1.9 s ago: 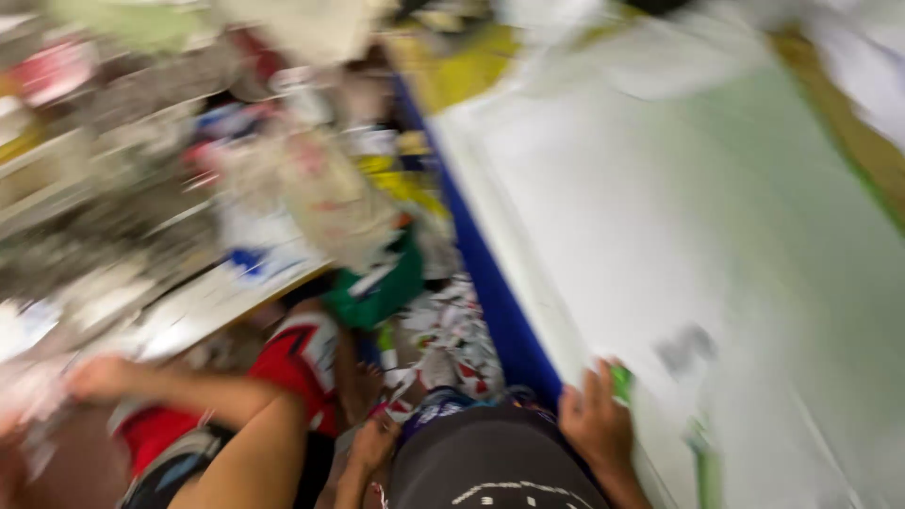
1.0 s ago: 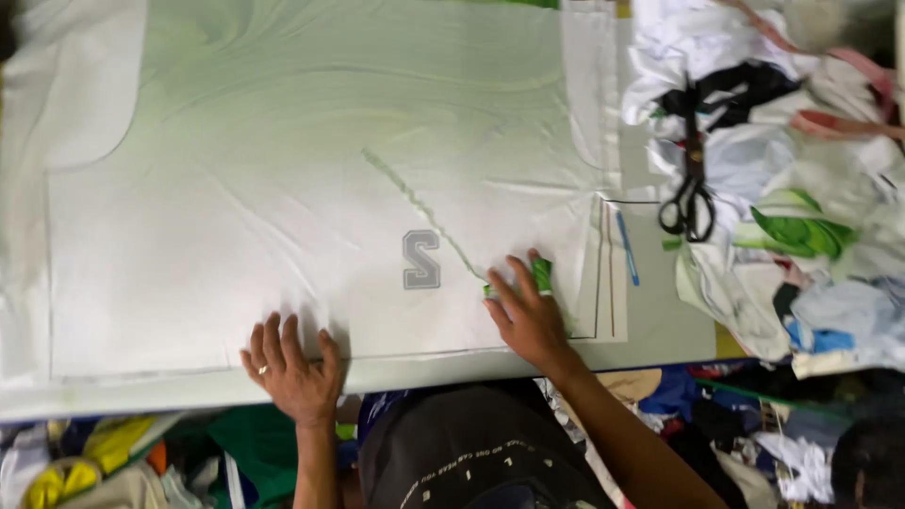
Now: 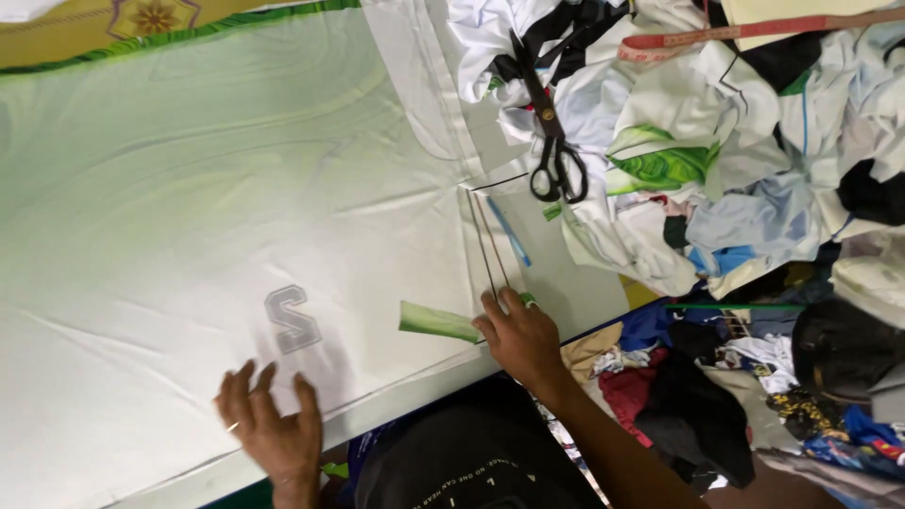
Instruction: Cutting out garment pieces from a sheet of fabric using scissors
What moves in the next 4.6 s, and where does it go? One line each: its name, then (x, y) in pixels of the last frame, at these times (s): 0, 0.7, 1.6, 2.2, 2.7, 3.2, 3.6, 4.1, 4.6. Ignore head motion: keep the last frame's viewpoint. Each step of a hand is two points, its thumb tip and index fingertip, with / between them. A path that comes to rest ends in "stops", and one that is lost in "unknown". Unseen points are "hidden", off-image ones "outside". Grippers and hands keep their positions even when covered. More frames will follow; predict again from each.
black tailor scissors: (546, 124) (556, 126) (554, 143) (541, 280) (514, 220) (510, 200) (511, 201) (492, 204) (476, 215)
left hand: (300, 375)/(274, 364) (454, 314)/(446, 292) (450, 257)/(437, 213) stops
right hand: (481, 317)/(487, 296) (562, 178)/(569, 168) (573, 205)/(578, 179) (583, 329)/(588, 316) (555, 260)/(560, 255) (549, 235)/(557, 224) (551, 240)/(565, 231) (523, 252)/(537, 244) (491, 264)/(513, 269)

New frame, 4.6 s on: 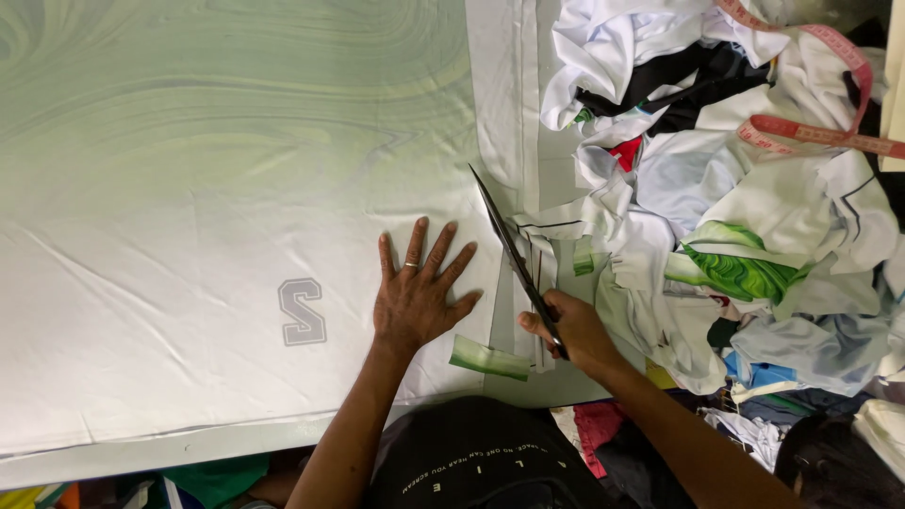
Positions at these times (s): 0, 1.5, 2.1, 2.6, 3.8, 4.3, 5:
black tailor scissors: (520, 266) (471, 156) (459, 99) (450, 59) (591, 113) stops
white fabric offcut with dark lines: (519, 198) (519, 198) (519, 198) (519, 198) (527, 188) outside hidden
short green fabric scrap: (489, 359) (489, 359) (489, 359) (489, 359) (489, 359) (491, 348) (518, 449)
left hand: (476, 295)/(476, 243) (475, 294)/(472, 241) (474, 294)/(471, 242) (472, 294)/(471, 242) (477, 305)/(474, 248) (457, 397)/(462, 376) (527, 480)/(534, 478)
right hand: (518, 315)/(539, 325) (446, 184)/(472, 220) (430, 126)/(461, 163) (419, 92)/(453, 124) (548, 227)/(551, 226) outside (590, 353)/(596, 348)

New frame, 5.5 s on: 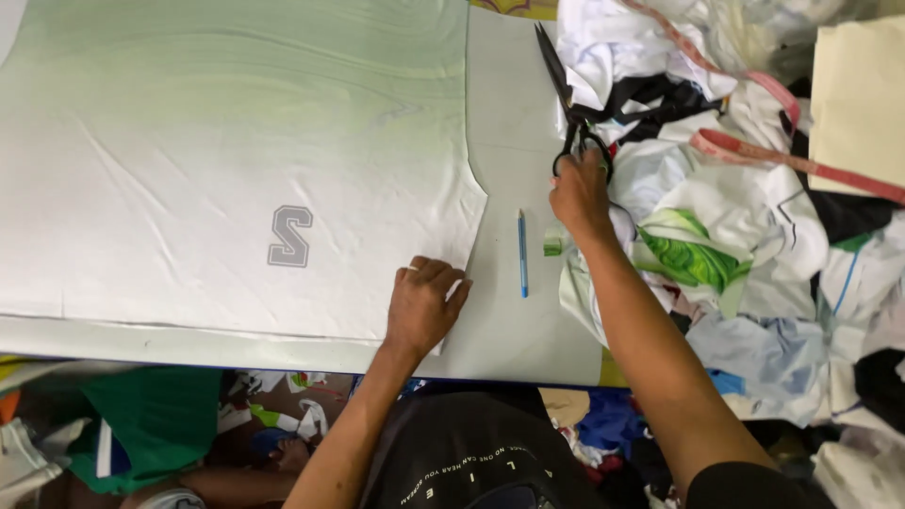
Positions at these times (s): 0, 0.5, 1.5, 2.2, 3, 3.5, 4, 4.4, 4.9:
black tailor scissors: (571, 110) (564, 119) (543, 252) (540, 248) (533, 243) (513, 231) (488, 217) (476, 219) (467, 197)
green and white fabric panel with S print: (233, 163) (235, 167) (259, 179) (259, 180) (259, 175) (259, 172) (257, 149) (253, 146) (251, 144)
left hand: (469, 283)/(465, 278) (483, 222)/(474, 208) (475, 207)/(475, 205) (476, 208)/(479, 203) (475, 208)/(479, 204) (475, 207)/(478, 203) (471, 206)/(472, 205) (470, 202)/(469, 205) (458, 200)/(450, 213)
right hand: (553, 180)/(565, 172) (575, 166)/(586, 145) (549, 307)/(570, 290) (555, 296)/(570, 287) (541, 289)/(570, 286) (512, 281)/(546, 282) (472, 263)/(506, 278) (454, 256)/(482, 282) (442, 231)/(468, 256)

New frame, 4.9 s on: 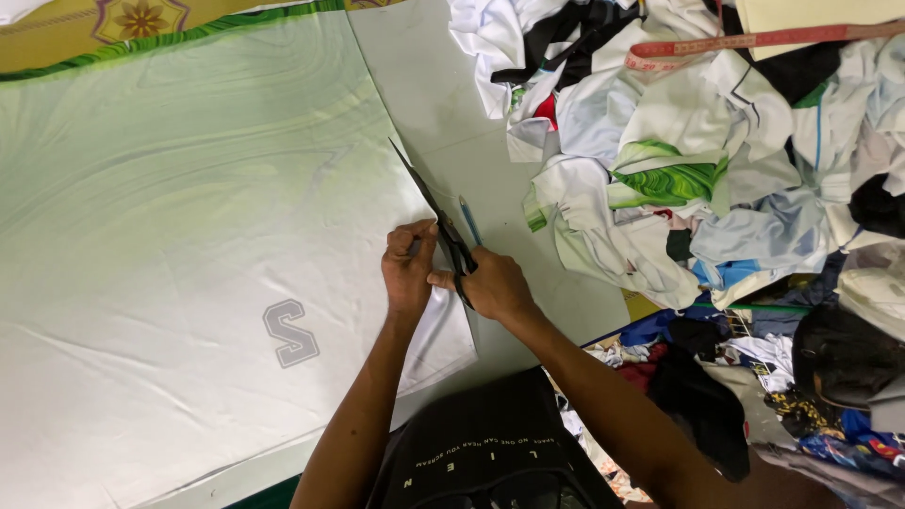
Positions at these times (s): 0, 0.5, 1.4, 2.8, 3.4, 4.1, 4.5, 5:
black tailor scissors: (443, 223) (436, 219) (536, 228) (426, 190) (426, 192) (550, 229) (589, 317) (559, 337)
green and white fabric panel with S print: (205, 254) (199, 256) (198, 265) (189, 243) (184, 248) (208, 296) (240, 344) (295, 340)
left hand: (435, 230)/(434, 245) (434, 231)/(431, 242) (438, 224)/(433, 219) (413, 184)/(409, 179) (413, 184)/(409, 180) (441, 297)/(427, 285) (498, 387)/(485, 377) (483, 387)/(469, 390)
right hand: (436, 271)/(470, 279) (443, 262)/(459, 274) (521, 276)/(547, 291) (443, 245)/(456, 244) (424, 246)/(456, 250) (554, 284)/(571, 288) (639, 351)/(641, 350) (611, 354)/(616, 339)

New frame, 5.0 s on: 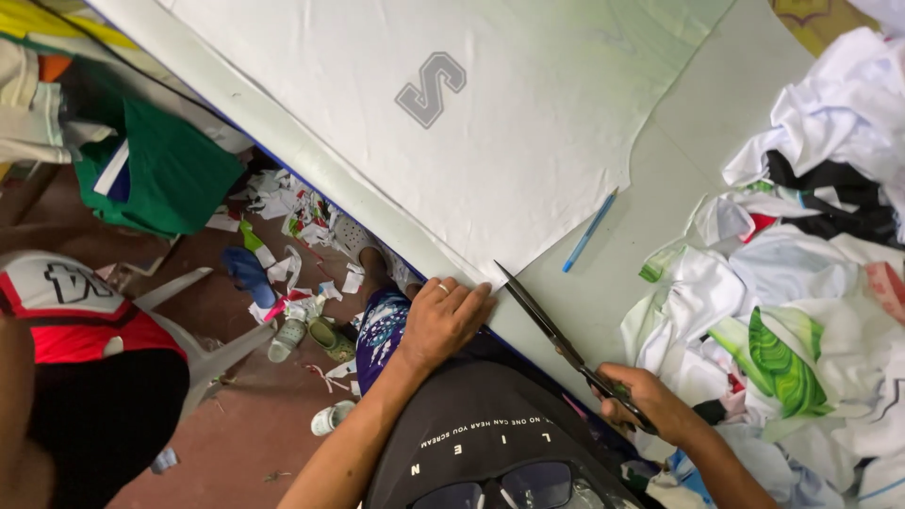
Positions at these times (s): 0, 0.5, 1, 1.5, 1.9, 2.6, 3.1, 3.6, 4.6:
black tailor scissors: (566, 348) (556, 335) (548, 328) (550, 326) (532, 310) (525, 298) (500, 278) (479, 256) (449, 242)
green and white fabric panel with S print: (445, 85) (454, 94) (456, 93) (457, 92) (457, 90) (463, 89) (465, 81) (465, 76) (458, 51)
left hand: (494, 299)/(486, 286) (489, 292)/(489, 289) (487, 292)/(491, 288) (485, 292)/(489, 289) (489, 296)/(488, 295) (485, 295)/(486, 294) (483, 298)/(484, 296) (481, 301)/(481, 297) (388, 208)/(385, 205)
right hand: (599, 401)/(594, 401) (578, 392)/(597, 383) (567, 385)/(601, 368) (568, 387)/(612, 366) (556, 368)/(578, 354) (544, 354)/(567, 348) (518, 331)/(544, 327) (492, 307)/(517, 306) (467, 293)/(498, 291)

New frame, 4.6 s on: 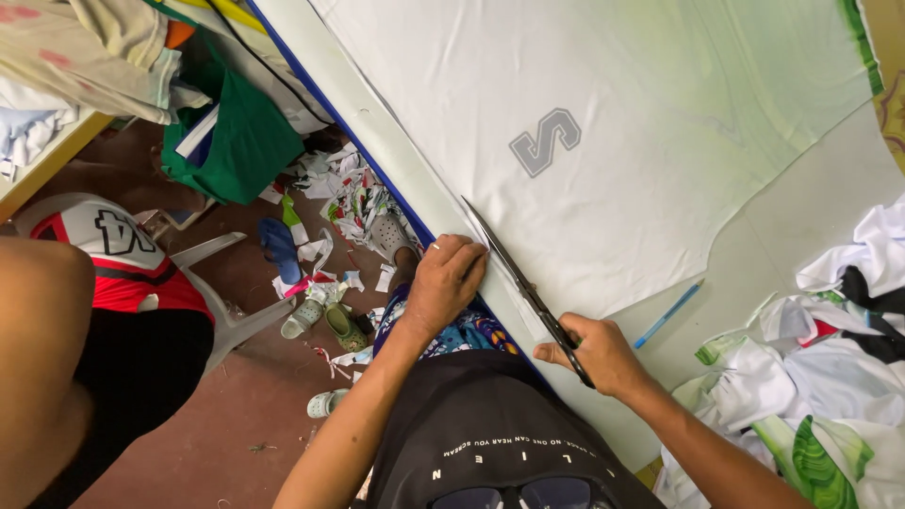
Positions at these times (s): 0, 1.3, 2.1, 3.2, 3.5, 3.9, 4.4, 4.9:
black tailor scissors: (526, 290) (480, 206) (464, 195) (443, 154) (428, 131) (419, 115) (402, 95) (382, 69)
green and white fabric panel with S print: (587, 120) (579, 85) (513, 15) outside outside outside outside outside
left hand: (487, 253)/(486, 250) (484, 256)/(480, 255) (406, 150)/(406, 147) (407, 146)/(406, 145) (405, 144)/(405, 144) (405, 145)/(403, 144) (390, 118)/(382, 104) (339, 51)/(334, 33)
right hand: (536, 344)/(565, 348) (487, 252)/(511, 267) (471, 246)/(491, 252) (450, 206)/(477, 214) (434, 178)/(460, 194) (422, 165)/(451, 178) (407, 147)/(440, 161) (385, 119)/(421, 138)

